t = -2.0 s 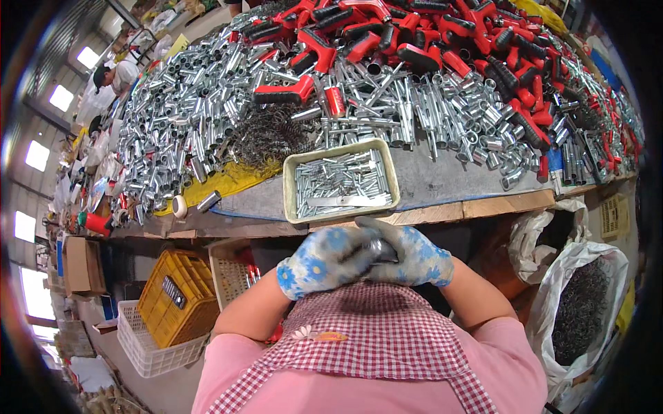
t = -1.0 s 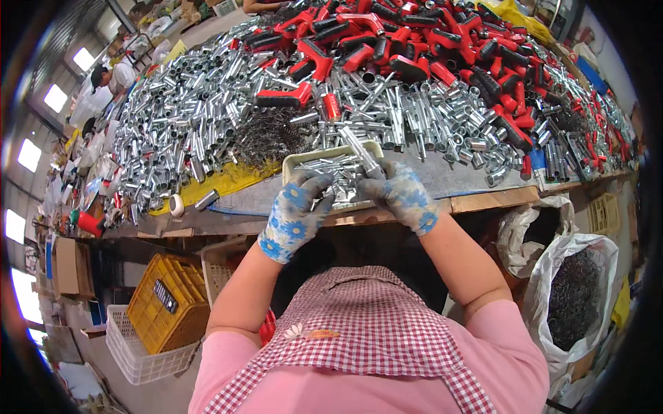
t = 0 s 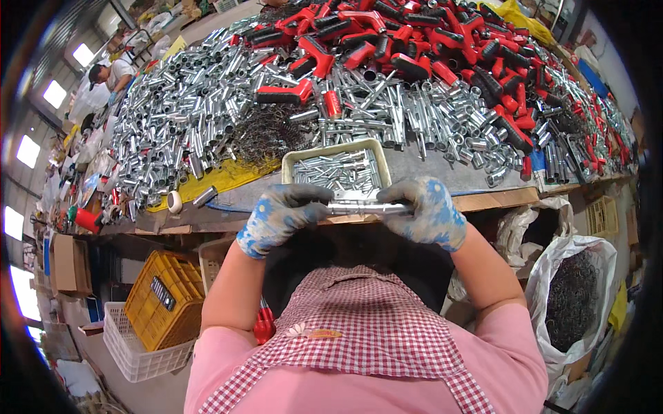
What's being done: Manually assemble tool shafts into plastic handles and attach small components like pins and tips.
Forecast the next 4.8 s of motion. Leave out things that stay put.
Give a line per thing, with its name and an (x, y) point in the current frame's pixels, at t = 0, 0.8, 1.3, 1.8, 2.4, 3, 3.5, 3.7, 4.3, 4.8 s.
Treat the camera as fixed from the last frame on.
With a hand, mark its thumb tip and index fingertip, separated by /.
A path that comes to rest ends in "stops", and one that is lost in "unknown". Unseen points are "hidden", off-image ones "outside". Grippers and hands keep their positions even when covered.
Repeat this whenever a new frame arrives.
slotted inner metal shaft: (366, 208) (405, 156) (397, 156) (395, 162) (392, 166) (399, 158) (400, 152) (403, 155) (372, 233) hidden
wide chrome sleeve tube: hidden hidden hidden hidden hidden hidden (367, 39) (320, 53) (313, 236) (333, 254)
red and black pistol-grip handle: (410, 66) (410, 66) (402, 51) (383, 60) (389, 82) (396, 106) stops
left hand: (322, 208)/(323, 197) (424, 118)/(424, 89) (413, 85)/(413, 80) (415, 103)/(417, 98) (416, 49)/(430, 59) (425, 84)/(413, 75) (355, 51)/(355, 37) (330, 74)/(316, 76) (287, 239)/(296, 224) (322, 248)/(323, 247)
right hand: (387, 218)/(384, 198) (411, 170)/(412, 163) (407, 172)/(407, 161) (401, 174)/(400, 165) (400, 181)/(400, 169) (408, 174)/(409, 163) (408, 173)/(411, 159) (408, 179)/(407, 161) (385, 247)/(385, 226) (370, 264)/(357, 222)

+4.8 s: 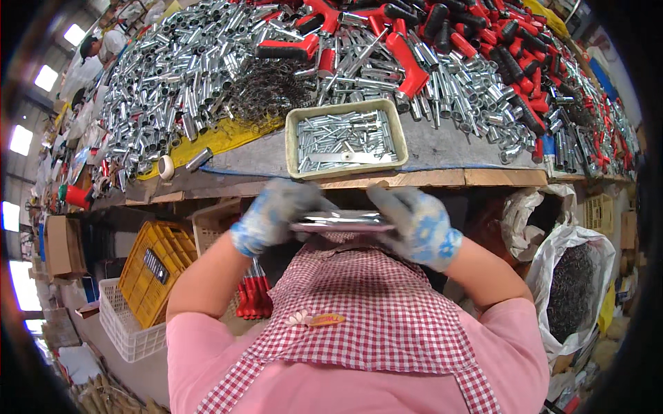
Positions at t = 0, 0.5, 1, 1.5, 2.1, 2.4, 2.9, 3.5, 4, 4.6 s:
wide chrome sleeve tube: (340, 220) (375, 201) (378, 201) (379, 204) (381, 205) (376, 204) (378, 204) (366, 214) (365, 214) (377, 230)
flat metal strip: (344, 158) (344, 158) (344, 158) (344, 158) (344, 158) (344, 158) (344, 158) (359, 160) (346, 154) (346, 154)
left hand: (328, 214)/(328, 213) (327, 141)/(317, 133) (315, 132)/(322, 123) (324, 110)/(331, 104) (251, 121)/(248, 110) (235, 140)/(237, 138) (261, 150)/(259, 142) (330, 137)/(327, 131) (332, 176)/(333, 174) (368, 233)/(362, 223)
right hand: (379, 232)/(369, 185) (388, 222)/(393, 192) (392, 220)/(399, 192) (393, 226)/(399, 199) (393, 225)/(399, 200) (390, 225)/(394, 199) (391, 226)/(395, 199) (379, 234)/(384, 204) (384, 232)/(387, 200) (380, 245)/(386, 214)

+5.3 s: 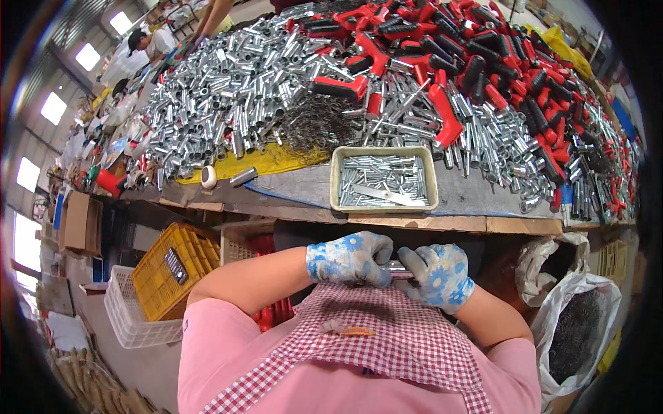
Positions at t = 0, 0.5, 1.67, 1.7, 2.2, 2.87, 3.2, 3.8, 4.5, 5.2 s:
wide chrome sleeve tube: (397, 269) (389, 262) (442, 164) (440, 163) (433, 159) (441, 158) (435, 155) (446, 157) (435, 162) (429, 167)
left hand: (386, 282)/(371, 268) (377, 268)/(388, 251) (377, 207)/(375, 170) (377, 210)/(375, 169) (397, 190)/(393, 163) (392, 177)/(387, 162) (384, 176)/(378, 166) (388, 176)/(384, 167) (384, 167)/(383, 151) (335, 60)/(324, 59)
right hand: (400, 281)/(403, 253) (402, 275)/(396, 241) (448, 193)/(453, 174) (445, 193)/(453, 171) (442, 189)/(443, 164) (446, 186)/(450, 165) (439, 184)/(446, 165) (448, 187)/(455, 163) (439, 189)/(446, 167) (435, 200)/(440, 173)

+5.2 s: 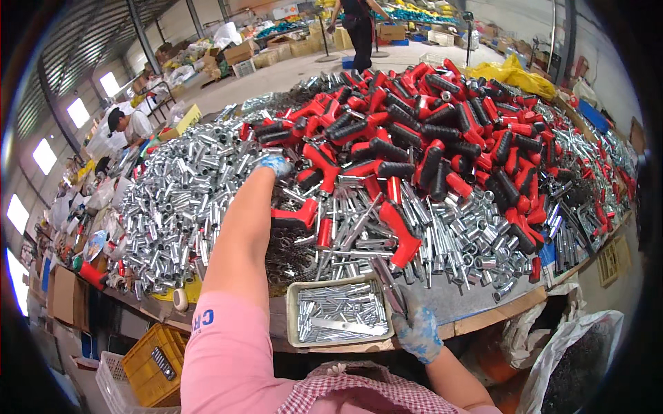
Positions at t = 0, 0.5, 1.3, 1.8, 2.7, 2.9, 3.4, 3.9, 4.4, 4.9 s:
wide chrome sleeve tube: (388, 285) (392, 283) (409, 278) (366, 362) (316, 394) (311, 394) hidden hidden hidden hidden
red and black pistol-grip handle: (402, 237) (402, 237) (402, 237) (402, 237) (402, 237) (402, 237) (402, 237) (402, 237) (407, 246) (423, 348)
short red tube: hidden hidden (301, 243) (315, 338) (317, 358) (310, 355) (306, 353) (336, 372) (340, 363) (332, 363)
dark coil spring: hidden hidden hidden hidden hidden hidden (325, 302) (348, 329) (367, 348) (365, 358)
left hand: (291, 167)/(282, 165) (324, 169)/(306, 137) (312, 268)/(307, 233) (316, 355)/(313, 299) (320, 372)/(333, 366) (319, 368)/(329, 363) (319, 367)/(309, 358) (342, 383)/(337, 366) (343, 377)/(336, 360) (324, 372)/(319, 361)
right hand: (396, 317)/(401, 288) (398, 313)/(401, 286) (411, 309)/(412, 288) (378, 387)/(374, 356) (316, 264)/(312, 255) (323, 266)/(317, 259) (341, 314)/(328, 302) (353, 383)/(330, 367) (417, 233)/(395, 226) (422, 365)/(406, 333)

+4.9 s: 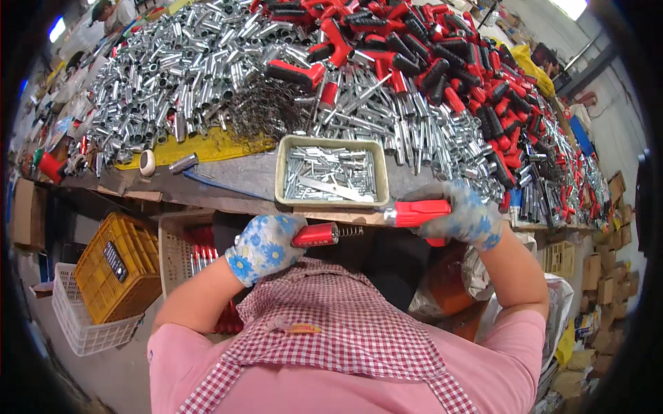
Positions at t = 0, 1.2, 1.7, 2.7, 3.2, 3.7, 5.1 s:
red and black pistol-grip handle: (427, 212) (381, 259) (382, 245) (375, 279) (379, 256) (376, 257) (309, 259)
short red tube: (315, 235) (335, 258) (329, 220) (321, 273) (327, 237) (331, 231) (289, 199)
left hand: (305, 246)/(301, 231) (309, 271)/(308, 258) (297, 197)/(297, 192) (306, 295)/(295, 283) (300, 233)/(298, 224) (300, 223)/(298, 216) (246, 129)/(259, 115)
right hand: (422, 235)/(404, 200) (380, 265)/(361, 244) (371, 262)/(358, 221) (374, 284)/(356, 262) (366, 272)/(358, 249) (365, 257)/(359, 245) (301, 283)/(304, 204)

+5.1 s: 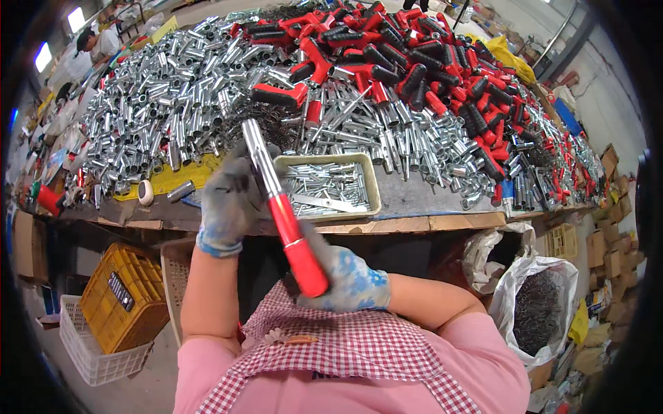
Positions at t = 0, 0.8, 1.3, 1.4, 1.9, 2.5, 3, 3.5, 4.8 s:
wide chrome sleeve tube: (265, 171) (297, 259) (298, 273) (298, 273) (314, 267) (307, 262) (305, 261) hidden (316, 255)
red and black pistol-grip handle: (310, 273) (265, 306) (268, 319) (268, 320) hidden hidden hidden hidden (248, 285)
small metal nozzle tip: hidden hidden (347, 164) (354, 168) (331, 257) (322, 252) (319, 250) hidden (340, 244)
left hand: (237, 156)/(248, 141) (307, 268)/(310, 259) (312, 276)/(311, 251) (312, 275)/(309, 249) (334, 277)/(328, 245) (321, 265)/(322, 254) (321, 269)/(318, 254) (327, 279)/(326, 262) (323, 272)/(323, 254)
right hand: (305, 297)/(299, 221) (354, 176)/(337, 162) (348, 182)/(344, 166) (344, 187)/(340, 171) (327, 275)/(316, 252) (385, 158)/(385, 154) (380, 161)/(383, 153) (332, 278)/(319, 263) (343, 263)/(329, 232)

